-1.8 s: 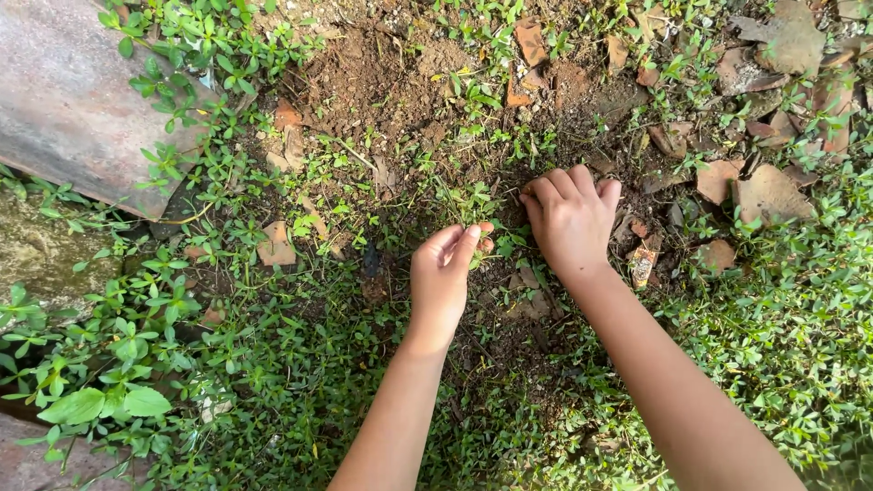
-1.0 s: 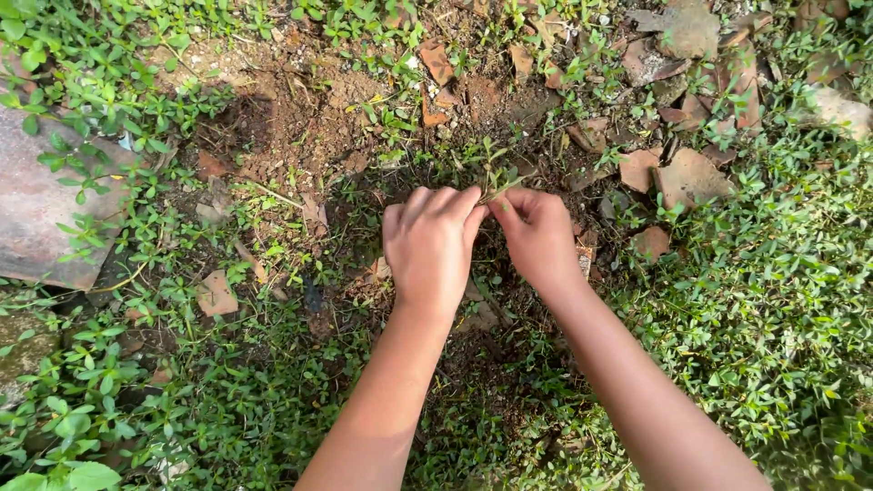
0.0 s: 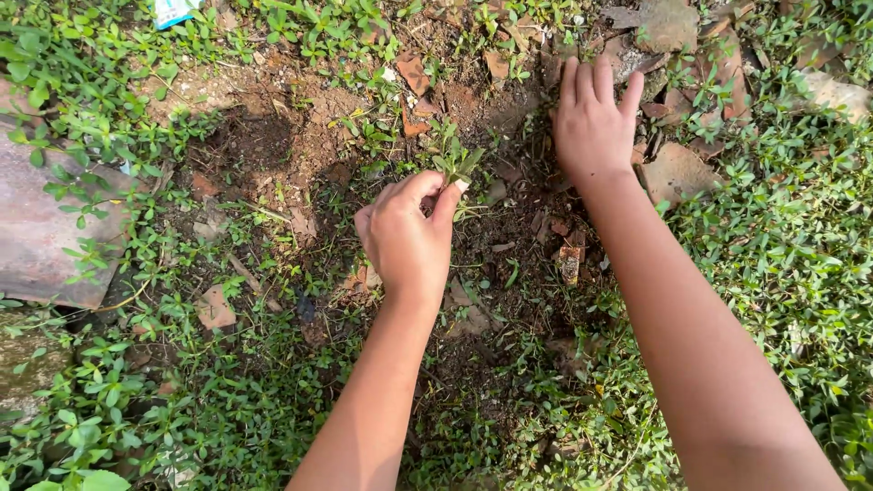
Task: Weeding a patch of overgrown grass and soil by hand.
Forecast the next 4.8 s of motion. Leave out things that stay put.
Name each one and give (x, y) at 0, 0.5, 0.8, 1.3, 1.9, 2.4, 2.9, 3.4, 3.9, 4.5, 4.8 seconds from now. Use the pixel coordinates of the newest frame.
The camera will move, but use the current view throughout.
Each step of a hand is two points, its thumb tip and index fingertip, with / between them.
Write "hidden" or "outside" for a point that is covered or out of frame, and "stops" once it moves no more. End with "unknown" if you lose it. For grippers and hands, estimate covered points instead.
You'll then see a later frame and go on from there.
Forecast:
bunch of leafy green weeds: (452, 164) (449, 165) (446, 166) (470, 166) (482, 130) (558, 102) (547, 97) (565, 93) (675, 142) hidden hidden
left hand: (459, 185)/(444, 191) (458, 191)/(441, 195) (454, 193)/(437, 195) (484, 197)/(463, 199) (498, 160)/(481, 172) (563, 129)/(542, 135) (559, 122)/(527, 117) (574, 125)/(537, 136) (697, 194)/(639, 189) unknown
right hand: (562, 107)/(574, 52) (569, 115)/(574, 114) (543, 163)/(555, 169) (599, 82)/(631, 70) (675, 102)/(673, 121) (632, 134)/(641, 126) (593, 73)/(610, 47) (612, 120)/(612, 107) (665, 180)/(643, 167) unknown

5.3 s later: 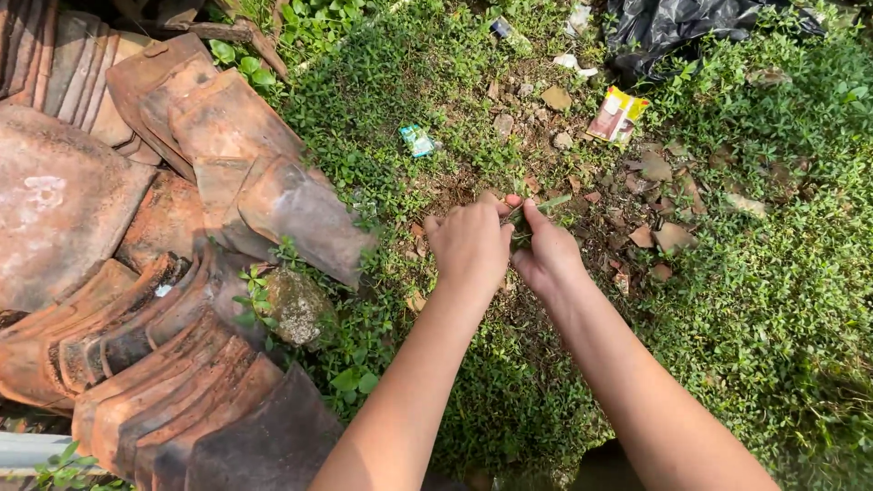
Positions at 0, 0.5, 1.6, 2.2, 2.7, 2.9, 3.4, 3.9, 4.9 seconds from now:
bunch of leafy green weeds: (524, 215) (530, 216) (538, 197) (557, 199) (598, 202) (586, 214) (618, 229) (677, 256) outside
left hand: (509, 231)/(496, 212) (541, 262)/(508, 213) (523, 207)/(510, 197) (529, 210)/(529, 198) (534, 213)/(546, 205) (527, 218)/(539, 210) (565, 233)/(584, 226) (624, 274)/(637, 267) outside
right hand: (534, 202)/(511, 202) (533, 206)/(512, 211) (542, 189)/(529, 196) (559, 190)/(541, 198) (597, 188)/(578, 198) (585, 201)/(568, 211) (614, 220)/(594, 232) (656, 255)/(635, 268) outside

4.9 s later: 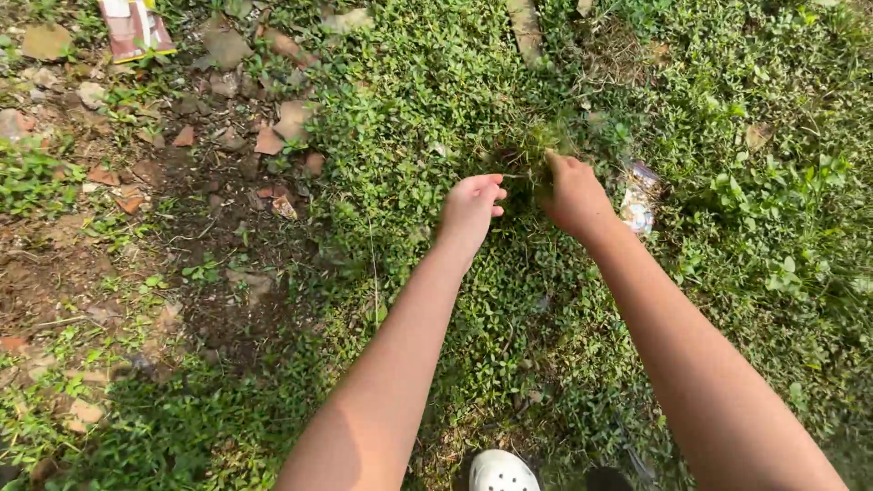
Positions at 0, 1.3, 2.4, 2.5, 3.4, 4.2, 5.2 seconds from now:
left hand: (494, 188)/(501, 179) outside outside outside outside outside (246, 277)/(221, 241)
right hand: (542, 191)/(554, 154) outside (1, 330)/(9, 308) outside/(3, 304) outside (94, 244)/outside (333, 228)/(311, 211)

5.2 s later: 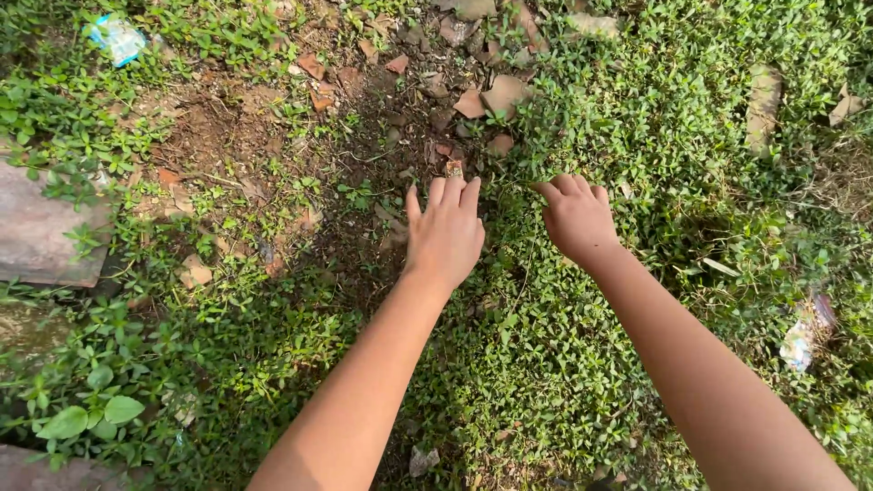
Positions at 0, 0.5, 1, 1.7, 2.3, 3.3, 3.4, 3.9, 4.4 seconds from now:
bunch of thin-stemmed weeds: hidden hidden (505, 182) (506, 203) (514, 190) (395, 188) (395, 192) (421, 194) (498, 182)
left hand: (475, 222)/(472, 177) (465, 228)/(457, 191) (456, 232)/(443, 198) (506, 221)/(506, 197) (521, 215)/(513, 198) (412, 196)/(408, 202) (411, 201)/(406, 206) (435, 206)/(431, 205) (483, 197)/(482, 181)
right hand: (547, 211)/(535, 185) (519, 189)/(511, 186) (524, 208)/(510, 197) (527, 237)/(531, 229) (532, 221)/(523, 204) (514, 204)/(520, 204) (530, 206)/(534, 214) (534, 207)/(546, 219) (506, 183)/(508, 213)

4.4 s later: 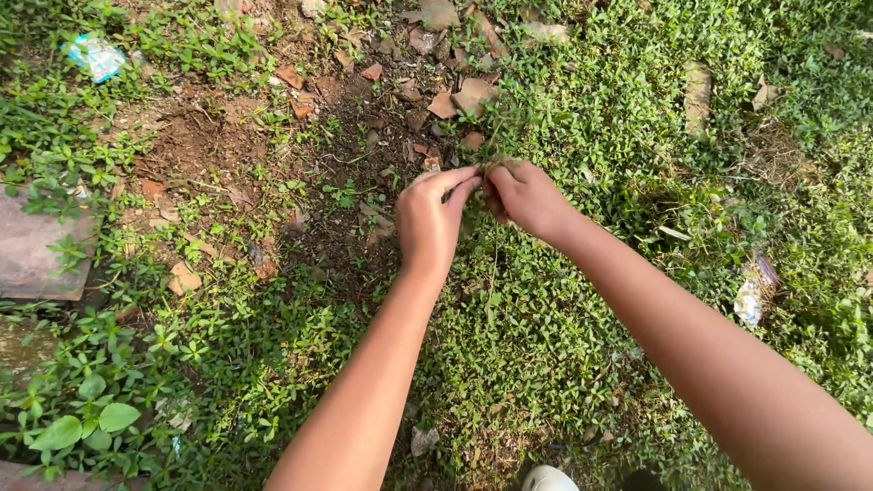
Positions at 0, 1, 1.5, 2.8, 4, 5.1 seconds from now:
bunch of thin-stemmed weeds: (484, 169) (390, 166) (377, 167) (425, 149) (407, 157) (466, 177)
left hand: (473, 181)/(471, 168) (391, 179)/(383, 177) (384, 177)/(375, 175) (434, 162)/(419, 168) (417, 166)/(406, 170) (407, 215)/(399, 202)
right hand: (490, 171)/(494, 198) (468, 186)/(479, 169) (472, 213)/(479, 217) (450, 137)/(433, 143) (482, 180)/(491, 187) (473, 179)/(464, 187)

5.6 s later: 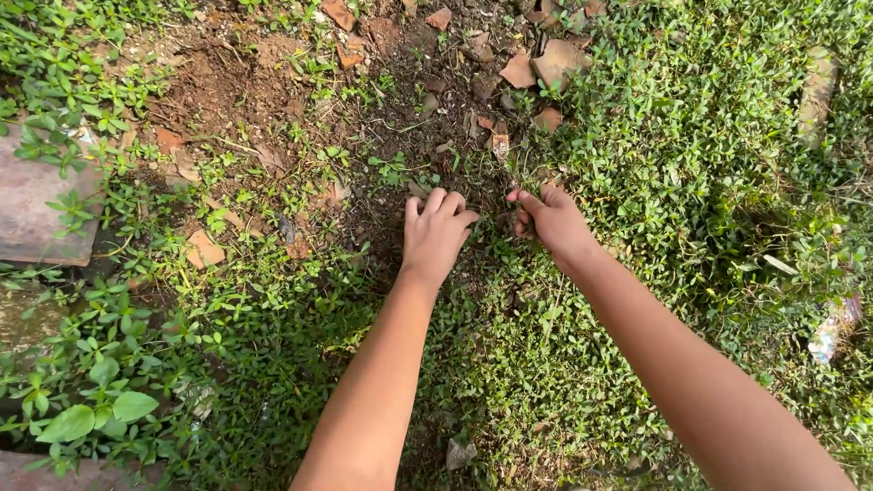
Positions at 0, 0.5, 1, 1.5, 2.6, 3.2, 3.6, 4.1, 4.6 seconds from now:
bunch of thin-stemmed weeds: (516, 188) (513, 189) (550, 140) (534, 105) (541, 168) (521, 177) (515, 175) (529, 170) (540, 155)
left hand: (467, 233)/(475, 219) (471, 227)/(466, 227) (545, 134)/(534, 134) (514, 115)/(524, 65) (498, 226)/(496, 224) (485, 203)/(475, 200) (467, 239)/(462, 229) (500, 218)/(499, 217) (536, 176)/(529, 165)
right hand: (521, 193)/(510, 201) (520, 198)/(510, 205) (559, 137)/(540, 161) (527, 97)/(517, 115) (550, 164)/(542, 180) (527, 177)/(517, 189) (520, 177)/(511, 190) (534, 176)/(523, 185) (533, 154)/(522, 165)

